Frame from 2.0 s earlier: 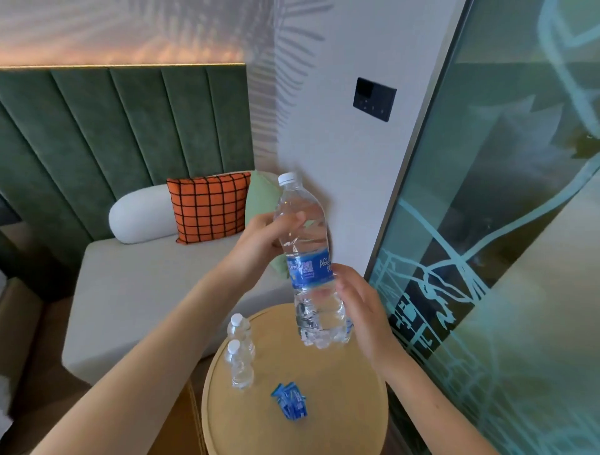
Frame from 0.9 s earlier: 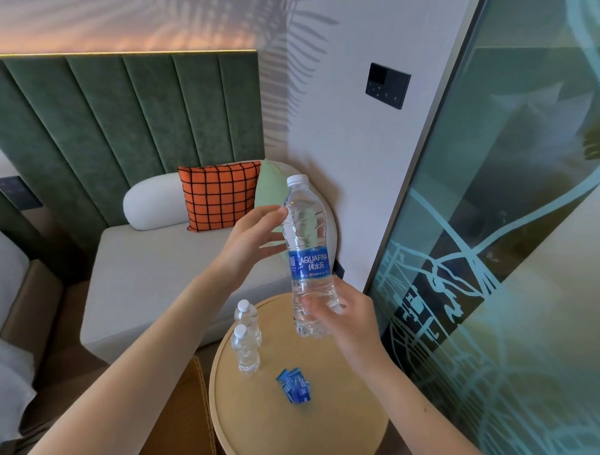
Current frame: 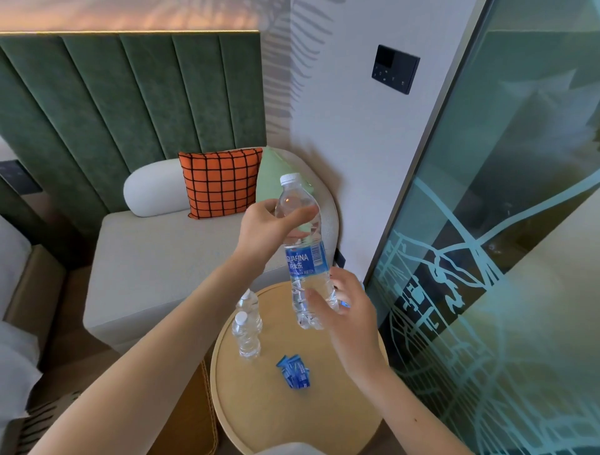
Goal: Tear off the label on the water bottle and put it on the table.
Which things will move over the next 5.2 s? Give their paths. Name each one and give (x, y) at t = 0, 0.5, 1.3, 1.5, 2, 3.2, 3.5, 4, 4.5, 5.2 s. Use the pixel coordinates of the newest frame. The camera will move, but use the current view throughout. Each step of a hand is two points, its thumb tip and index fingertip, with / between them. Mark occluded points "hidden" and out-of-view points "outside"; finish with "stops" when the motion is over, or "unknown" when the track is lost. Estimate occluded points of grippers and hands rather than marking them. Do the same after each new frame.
clear water bottle with white cap: (306, 255) (306, 259) (294, 265) (293, 263) (289, 257) (301, 278) (304, 282) (309, 275) (316, 273) (316, 274)
blue Aquafina label: (307, 260) (306, 263) (295, 270) (293, 268) (291, 261) (301, 284) (304, 289) (308, 282) stops
left hand: (315, 213)/(304, 215) (300, 211)/(308, 214) (295, 223)/(293, 217) (295, 222)/(289, 217) (294, 218)/(285, 216) (308, 236)/(306, 229) (307, 242)/(308, 233) (293, 233)/(286, 222) (321, 282)/(304, 263) (308, 275)/(301, 254)
right hand: (306, 289)/(321, 271) (324, 255)/(320, 247) (313, 268)/(311, 266) (309, 271)/(309, 268) (290, 283)/(290, 280) (304, 248)/(312, 233) (299, 255)/(297, 238) (305, 249)/(325, 229) (312, 243)/(329, 239) (315, 243)/(319, 244)

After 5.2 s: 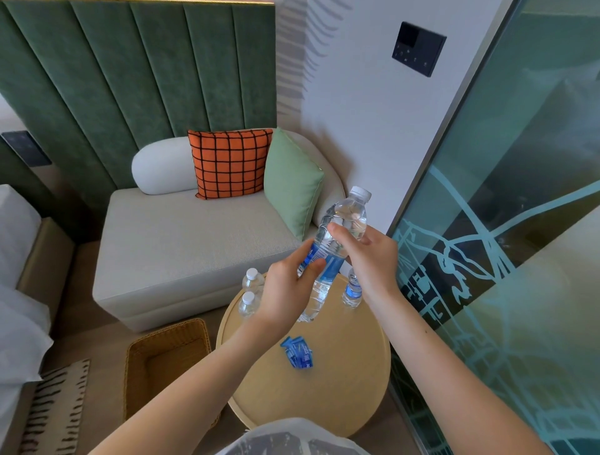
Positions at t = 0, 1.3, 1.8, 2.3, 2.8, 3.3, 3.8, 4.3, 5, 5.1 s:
clear water bottle with white cap: (329, 257) (333, 253) (335, 258) (336, 258) (328, 260) (331, 260) (332, 256) (332, 260) (315, 263) (310, 263)
blue Aquafina label: (322, 263) (327, 259) (319, 256) (304, 246) (300, 255) (304, 250) (336, 266) (333, 270) (346, 286) (339, 281)
left hand: (321, 257)/(314, 236) (315, 265)/(314, 267) (291, 251)/(297, 256) (269, 242)/(276, 246) (274, 254)/(281, 259) (275, 246)/(281, 249) (296, 250)/(292, 244) (335, 293)/(325, 272) (321, 295)/(316, 277) (316, 294)/(312, 277)
right hand: (330, 225)/(334, 227) (335, 222)/(340, 228) (339, 233)/(346, 229) (342, 232)/(347, 232) (346, 230)/(337, 218) (345, 227)/(339, 216) (341, 223)/(341, 216) (335, 230)/(341, 233) (338, 242)/(330, 251) (333, 250)/(331, 263)

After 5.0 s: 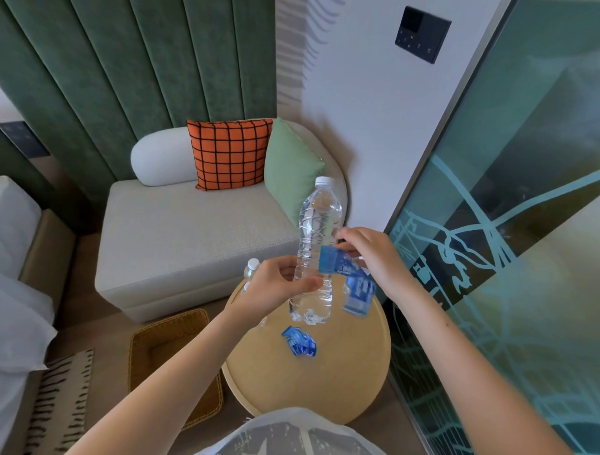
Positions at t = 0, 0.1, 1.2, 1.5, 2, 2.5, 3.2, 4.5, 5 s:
clear water bottle with white cap: (317, 251) (312, 252) (297, 251) (284, 246) (275, 265) (276, 289) (298, 272) (298, 285) (299, 286)
blue Aquafina label: (349, 274) (341, 269) (329, 260) (327, 271) (337, 300) (322, 350) (327, 344) stops
left hand: (323, 282)/(318, 266) (319, 281)/(315, 266) (306, 272)/(308, 266) (292, 262)/(297, 267) (288, 302)/(282, 279) (287, 319)/(280, 300) (306, 300)/(298, 279) (304, 304)/(292, 289) (313, 331)/(314, 322)
right hand: (340, 230)/(332, 240) (335, 238)/(333, 251) (320, 261)/(317, 260) (329, 255)/(326, 253) (341, 289)/(338, 282) (325, 338)/(320, 335) (337, 319)/(338, 311) (336, 317)/(339, 309) (354, 327)/(358, 318)

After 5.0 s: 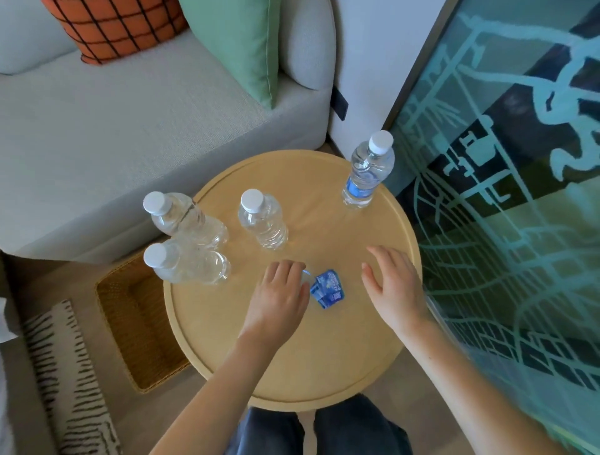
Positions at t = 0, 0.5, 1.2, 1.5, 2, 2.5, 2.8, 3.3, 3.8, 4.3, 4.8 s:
clear water bottle with white cap: (367, 172) (367, 172) (370, 173) (388, 209) (492, 205) hidden hidden hidden hidden hidden hidden
blue Aquafina label: (360, 187) (360, 187) (359, 191) (375, 224) (443, 234) hidden hidden hidden hidden hidden hidden
left hand: (300, 288)/(300, 274) (334, 236)/(328, 223) (340, 221)/(332, 207) (349, 233)/(340, 213) (400, 282)/(370, 226) unknown
right hand: (368, 267)/(373, 251) (379, 235)/(392, 217) (355, 186)/(380, 154) (382, 204)/(399, 184) (516, 149)/(570, 85) unknown

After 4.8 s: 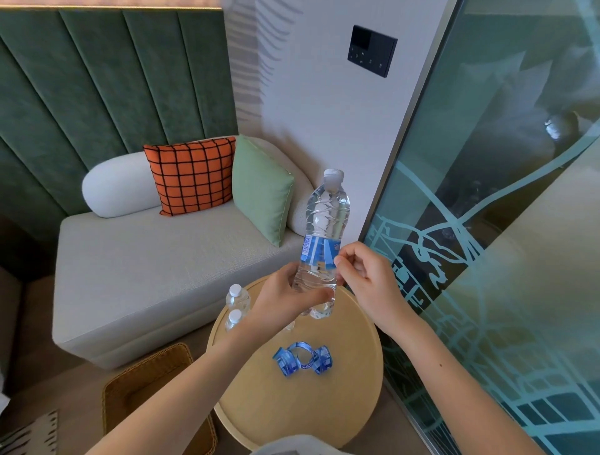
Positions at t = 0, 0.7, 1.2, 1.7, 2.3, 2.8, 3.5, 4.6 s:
clear water bottle with white cap: (322, 244) (303, 242) (307, 247) (309, 252) (327, 266) (336, 266) (342, 277) (352, 288)
blue Aquafina label: (321, 251) (327, 248) (327, 255) (330, 259) (328, 272) (332, 274) (336, 282) (313, 285)
left hand: (333, 292)/(322, 273) (315, 282)/(317, 273) (313, 292)/(316, 281) (316, 297)/(316, 282) (335, 315)/(330, 295) (329, 302)/(330, 287) (322, 257)/(343, 265) (291, 272)/(296, 278)
right hand: (337, 261)/(337, 266) (368, 255)/(365, 260) (367, 268)/(362, 273) (382, 252)/(379, 252) (323, 237)/(331, 228) (336, 240)/(343, 236) (353, 248)/(355, 248) (356, 261)/(360, 249)

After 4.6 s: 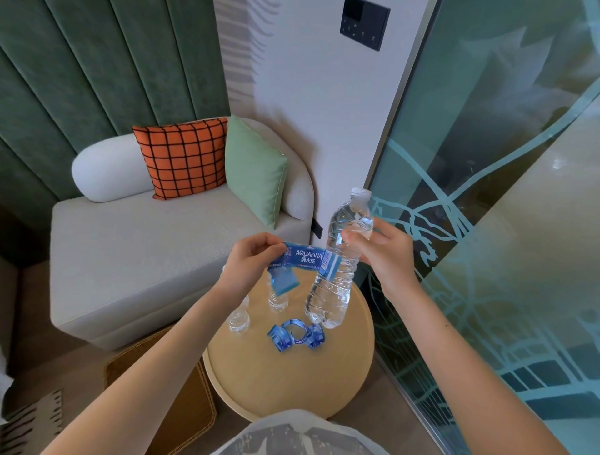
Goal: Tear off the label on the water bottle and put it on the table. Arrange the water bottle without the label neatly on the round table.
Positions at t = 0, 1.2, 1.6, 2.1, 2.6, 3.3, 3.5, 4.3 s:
clear water bottle with white cap: (339, 261) (351, 264) (346, 284) (331, 296) (328, 285) (312, 279) stops
blue Aquafina label: (302, 260) (275, 300) (284, 338) (301, 348) stops
left hand: (279, 246)/(284, 253) (262, 285)/(264, 288) (277, 325)/(278, 322) (286, 348)/(284, 347) (297, 315)/(298, 312) (287, 330)/(281, 319) stops
right hand: (343, 234)/(347, 223) (352, 245)/(365, 233) (343, 273)/(360, 260) (329, 290)/(341, 277) (324, 283)/(341, 267) (304, 285)/(316, 267) (302, 285)/(315, 267) (301, 292)/(314, 268)

